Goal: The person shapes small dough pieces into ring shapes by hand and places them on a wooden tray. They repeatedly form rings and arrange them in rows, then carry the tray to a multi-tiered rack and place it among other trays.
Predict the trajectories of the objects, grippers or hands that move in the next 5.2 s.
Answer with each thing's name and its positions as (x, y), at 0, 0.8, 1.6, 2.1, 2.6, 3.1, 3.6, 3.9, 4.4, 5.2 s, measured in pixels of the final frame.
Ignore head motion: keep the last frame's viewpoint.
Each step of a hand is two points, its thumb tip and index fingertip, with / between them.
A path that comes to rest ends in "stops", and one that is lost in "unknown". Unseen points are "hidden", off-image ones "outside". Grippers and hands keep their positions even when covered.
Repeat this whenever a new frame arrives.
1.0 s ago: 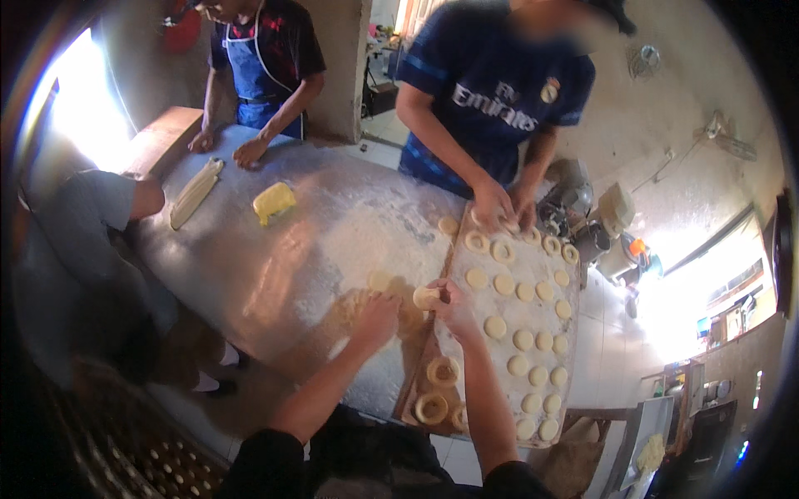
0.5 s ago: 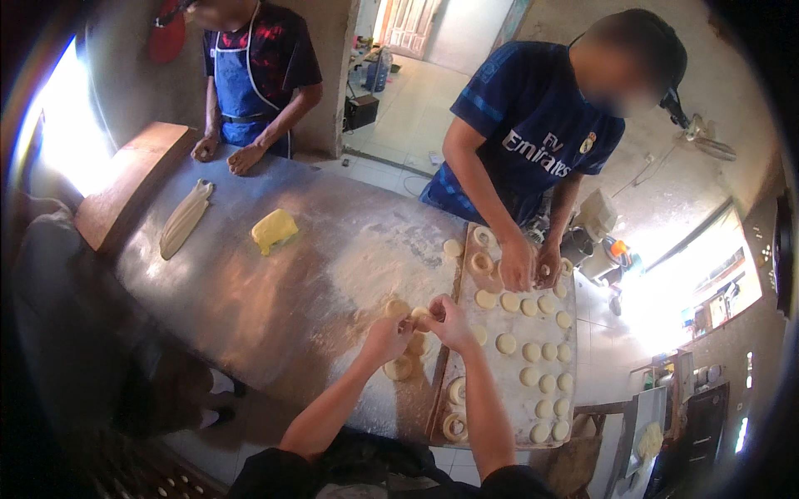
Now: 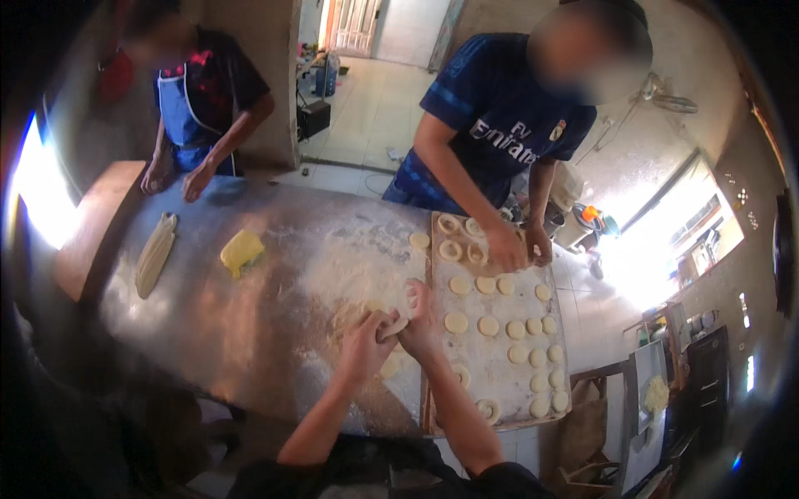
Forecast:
pale dough piece: (395, 327) (479, 387) (489, 380) stops
pale dough piece: (538, 357) (538, 357) (538, 357) (538, 357) (529, 359) (410, 314) (405, 320) (388, 331) (437, 367) hidden
pale dough piece: (518, 354) (518, 354) (518, 354) (518, 354) (443, 344) (355, 325) hidden hidden hidden hidden
left hand: (390, 336)/(388, 320) (444, 364)/(444, 356) (504, 358)/(498, 354) (475, 378)/(459, 346) (520, 356)/(514, 346) (352, 325)/(347, 314) (401, 329)/(394, 322) (380, 335)/(381, 314) (422, 346)/(421, 339) (523, 373)/(522, 371)
right hand: (398, 317)/(410, 290) (471, 366)/(463, 343) (516, 364)/(503, 346) (483, 377)/(498, 352) (533, 358)/(541, 354) (416, 316)/(418, 303) (406, 330)/(411, 311) (386, 317)/(401, 284) (453, 344)/(442, 316) (544, 384)/(529, 358)

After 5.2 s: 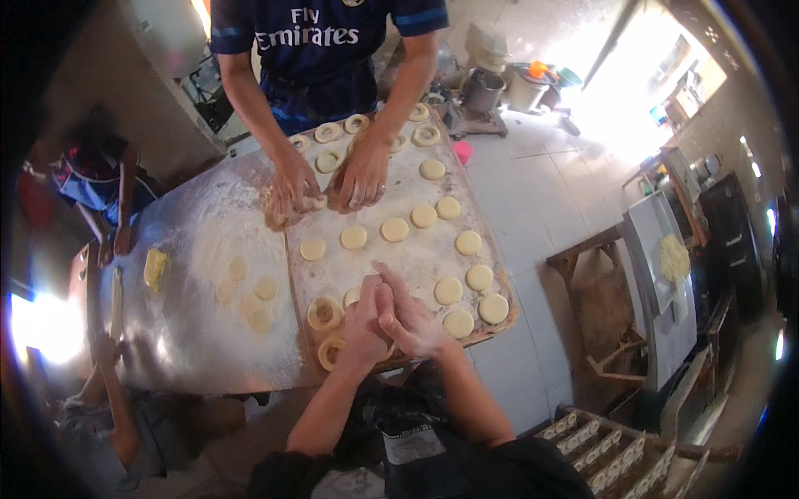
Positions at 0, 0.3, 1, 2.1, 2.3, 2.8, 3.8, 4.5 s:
pale dough piece: (448, 291) (448, 291) (448, 291) (255, 280) (228, 262) hidden hidden hidden
pale dough piece: (458, 323) (458, 323) hidden (280, 253) (281, 250) (235, 267) (311, 300) (409, 282)
left hand: (381, 289)/(387, 285) (416, 298)/(417, 292) (406, 327)/(390, 290) (257, 276)/(255, 262) (238, 269)/(235, 256) (238, 280)/(237, 272) (303, 285)/(310, 275) (397, 273)/(401, 266)
right hand: (403, 302)/(396, 265) (429, 308)/(416, 283) (424, 326)/(431, 285) (291, 250)/(293, 240) (285, 245)/(288, 235) (244, 276)/(246, 250) (318, 281)/(319, 242) (417, 270)/(411, 250)

